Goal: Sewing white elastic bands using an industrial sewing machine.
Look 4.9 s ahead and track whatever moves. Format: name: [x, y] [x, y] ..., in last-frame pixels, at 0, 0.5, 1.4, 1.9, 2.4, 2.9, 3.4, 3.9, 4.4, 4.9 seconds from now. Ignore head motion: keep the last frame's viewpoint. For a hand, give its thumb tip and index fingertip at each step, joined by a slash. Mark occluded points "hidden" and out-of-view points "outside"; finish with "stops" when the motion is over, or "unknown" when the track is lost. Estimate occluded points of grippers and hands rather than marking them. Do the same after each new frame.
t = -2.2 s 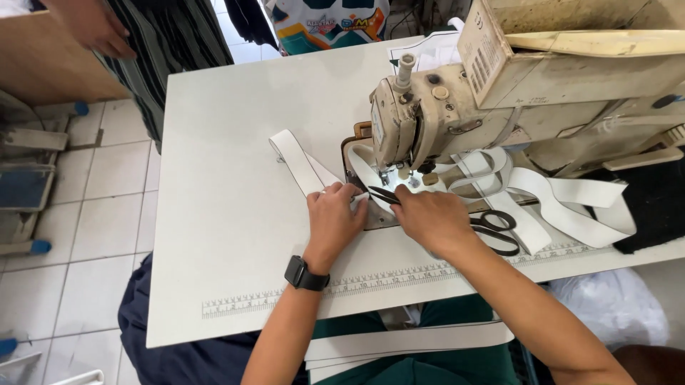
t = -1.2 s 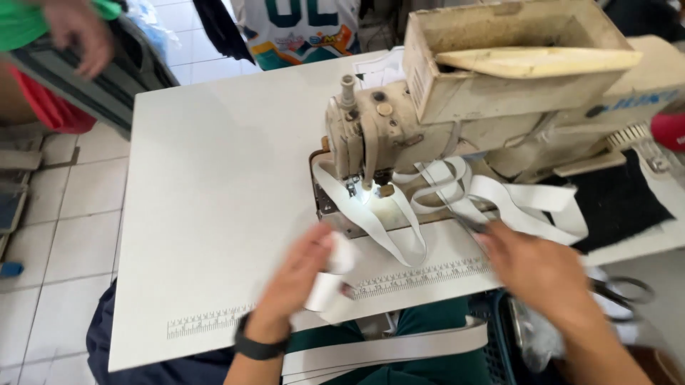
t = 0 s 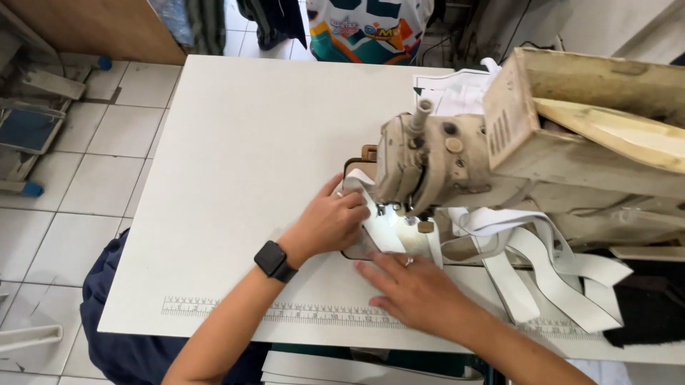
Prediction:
white elastic band: [380, 225] [368, 212] [363, 200] [357, 192] [387, 221] [364, 216] [360, 212] [355, 209] [362, 208] [361, 206]
left hand: [353, 223]/[357, 220] [365, 240]/[369, 233] [357, 235]/[364, 223] [359, 230]/[369, 205] [385, 253]/[392, 233] [371, 243]/[352, 234] [382, 254]/[365, 237] [380, 254]/[369, 233] [373, 247]/[369, 228] [372, 245]/[370, 227]
right hand: [370, 300]/[360, 264] [389, 248]/[391, 228] [387, 229]/[387, 218] [382, 219]/[388, 208] [394, 258]/[400, 259] [379, 255]/[384, 223] [381, 257]/[386, 228] [380, 261]/[384, 230] [377, 262]/[385, 228] [375, 258]/[383, 226]

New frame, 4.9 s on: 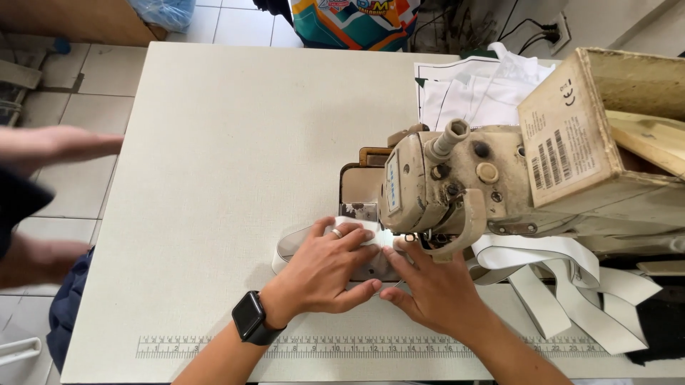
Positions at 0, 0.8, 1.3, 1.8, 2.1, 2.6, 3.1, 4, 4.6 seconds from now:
white elastic band: [364, 233] [362, 226] [387, 240] [376, 236] [371, 228] [353, 203] stops
left hand: [380, 285]/[374, 254] [375, 265]/[375, 232] [371, 254]/[364, 244] [380, 279]/[374, 257] [375, 267]/[374, 240] [364, 284]/[359, 293] outside/[375, 384] outside [146, 381]/[166, 358]
right hand: [381, 292]/[388, 250] [386, 289]/[394, 259] [372, 322]/[369, 278] [388, 276]/[400, 242] [390, 269]/[399, 233] [400, 378]/[388, 344] outside outside outside/[577, 384]

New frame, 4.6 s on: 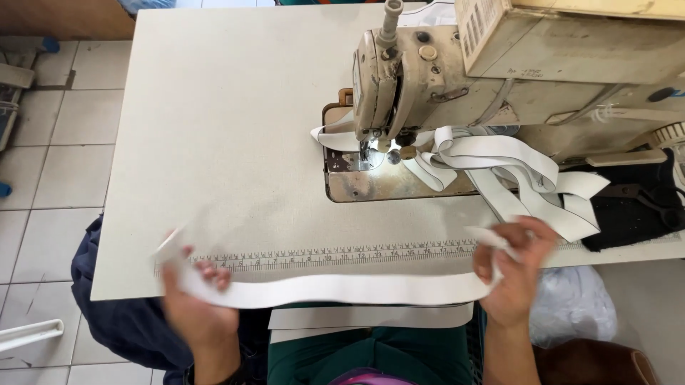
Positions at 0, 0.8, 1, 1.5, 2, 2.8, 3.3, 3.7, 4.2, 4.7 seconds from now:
black scissors: [640, 198] [640, 198] [640, 198] [640, 198] [640, 198] [640, 198] [640, 198] [607, 206] [563, 216] [507, 228]
white elastic band: [337, 136] [337, 136] [337, 136] [337, 136] [337, 136] [337, 136] [338, 126] [308, 140] stops
white elastic band: [342, 289] [371, 225] [364, 225] [362, 222] [352, 227] [340, 198] [363, 209] [395, 175] stops
left hand: [168, 259]/[183, 248] [361, 187]/[361, 183] [365, 180]/[361, 178] [365, 178]/[363, 180] [364, 166]/[362, 169] [357, 157]/[354, 156] [343, 156]/[338, 151] [344, 176]/[342, 172] [340, 179]/[338, 172] [338, 179]/[340, 169]
right hand: [495, 254]/[520, 228] [389, 159]/[400, 153] [384, 159]/[392, 138] [375, 171]/[377, 162] [368, 187]/[372, 165] [378, 159]/[376, 152] [399, 184]/[395, 175] [608, 219]/[607, 179] [621, 182]/[630, 177] [458, 230]/[469, 216]

